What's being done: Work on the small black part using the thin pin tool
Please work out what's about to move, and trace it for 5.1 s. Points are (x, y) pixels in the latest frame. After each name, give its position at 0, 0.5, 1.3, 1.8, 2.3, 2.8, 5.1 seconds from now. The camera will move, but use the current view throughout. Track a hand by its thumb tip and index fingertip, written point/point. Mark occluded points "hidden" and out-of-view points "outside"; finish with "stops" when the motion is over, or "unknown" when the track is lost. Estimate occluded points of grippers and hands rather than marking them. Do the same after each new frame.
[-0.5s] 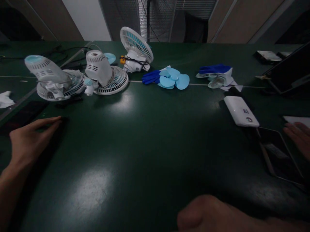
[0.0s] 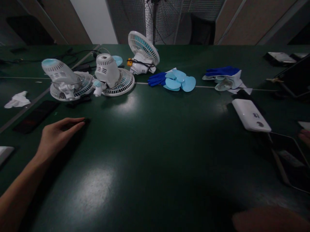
small black plastic part: (82, 122) (151, 164) (154, 166) (154, 167) (132, 151) (84, 122) (84, 123)
tiny green circuit board: (85, 119) (156, 163) (160, 166) hidden hidden hidden hidden
left hand: (86, 126)/(83, 120) (156, 166)/(161, 163) (158, 169)/(163, 165) (158, 171)/(163, 166) (126, 153)/(133, 148) (86, 127)/(85, 120) (67, 127)/(67, 122)

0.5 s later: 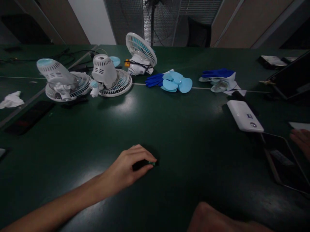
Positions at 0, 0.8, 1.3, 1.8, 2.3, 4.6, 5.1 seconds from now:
small black plastic part: (147, 164) (150, 167) (150, 168) (128, 152) (79, 123) stops
tiny green circuit board: (152, 164) (156, 167) hidden hidden hidden hidden (78, 122)
left hand: (151, 167)/(157, 163) (154, 170)/(159, 165) (154, 171)/(159, 167) (122, 154)/(130, 149) (81, 128)/(80, 121) (61, 128)/(61, 123) (79, 127)/(77, 122)
right hand: (288, 230)/outside (178, 174)/(174, 172) (172, 175)/(170, 173) (177, 167)/(175, 167) stops

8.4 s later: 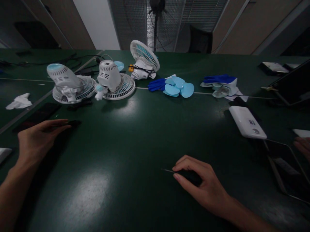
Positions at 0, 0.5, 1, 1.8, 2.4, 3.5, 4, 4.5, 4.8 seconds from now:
small black plastic part: (73, 123) (73, 124) (73, 124) (73, 124) (73, 124) (74, 124) (152, 170) (151, 173) (151, 173)
right hand: (177, 175)/(175, 174) (178, 175)/(175, 174) (177, 175)/(175, 174) (177, 175)/(174, 175) (177, 175)/(175, 175) (177, 176)/(174, 175) (177, 175)/(175, 175) (178, 179)/(176, 182) (177, 179)/(174, 182)

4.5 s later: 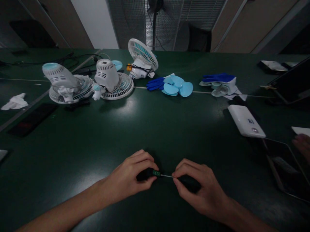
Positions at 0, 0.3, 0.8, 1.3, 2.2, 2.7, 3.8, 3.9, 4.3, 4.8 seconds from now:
thin pin tool with black handle: (184, 180) (183, 180) (185, 178) (190, 171) (188, 171) stops
small black plastic part: (149, 173) (149, 173) (150, 173) (145, 170) (78, 126) stops
tiny green circuit board: (156, 173) (156, 174) (163, 191) hidden hidden hidden (78, 123) (78, 124) stops
left hand: (154, 179)/(160, 173) (155, 179)/(160, 173) (155, 179)/(160, 173) (136, 177)/(145, 172) (74, 129)/(76, 123) (70, 126)/(68, 120) (76, 127)/(75, 121) (77, 128)/(76, 123) (78, 130)/(76, 125) (79, 130)/(77, 126)
right hand: (177, 179)/(175, 182) (176, 179)/(173, 182) (178, 178)/(174, 180) (181, 169)/(180, 172) (179, 170)/(178, 172) stops

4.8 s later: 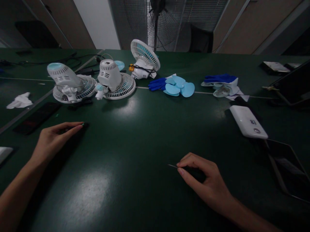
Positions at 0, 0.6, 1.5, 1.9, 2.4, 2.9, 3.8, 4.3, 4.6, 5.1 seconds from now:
thin pin tool with black handle: (189, 170) (189, 170) (188, 173) (186, 175) (183, 177) (198, 164) (196, 164) stops
small black plastic part: (82, 125) (81, 127) (154, 171) (153, 169) (153, 171) (122, 150) (84, 125) stops
tiny green circuit board: (83, 124) (80, 125) (159, 170) (160, 169) (167, 187) hidden hidden hidden hidden (88, 120)
left hand: (82, 128)/(80, 124) (80, 131)/(78, 126) (158, 176)/(167, 170) (158, 174)/(163, 168) (159, 175)/(163, 170) (161, 207)/(167, 202) (80, 127)/(80, 120) (79, 126)/(78, 123) (80, 125)/(78, 120) (86, 127)/(85, 122)
right hand: (181, 169)/(179, 170) (180, 169)/(178, 169) (180, 172)/(178, 175) (180, 175)/(177, 177) (176, 179)/(173, 181) (190, 161)/(189, 163) (188, 161)/(186, 163) stops

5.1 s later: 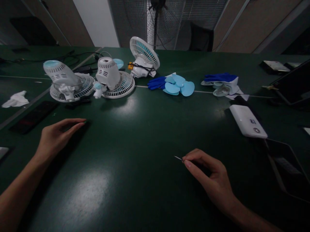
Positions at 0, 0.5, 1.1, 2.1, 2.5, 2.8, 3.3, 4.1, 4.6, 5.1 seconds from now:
thin pin tool with black handle: (195, 164) (194, 165) (193, 166) (181, 177) (186, 174) stops
small black plastic part: (84, 124) (83, 123) (100, 130) (152, 170) (154, 170) (136, 148) (75, 118) stops
tiny green circuit board: (86, 120) (83, 121) hidden (155, 169) (153, 168) hidden hidden (66, 117) (74, 117) (74, 118)
left hand: (84, 126)/(83, 121) (83, 123)/(80, 121) (104, 132)/(102, 131) (154, 176)/(160, 168) (155, 176)/(162, 169) (132, 150)/(139, 147) (73, 123)/(73, 115) (66, 123)/(65, 118) (73, 124)/(70, 118) (75, 122)/(71, 117)
right hand: (186, 161)/(184, 164) (186, 162)/(184, 165) (183, 163)/(181, 166) (175, 177)/(171, 178) (179, 173)/(176, 175) stops

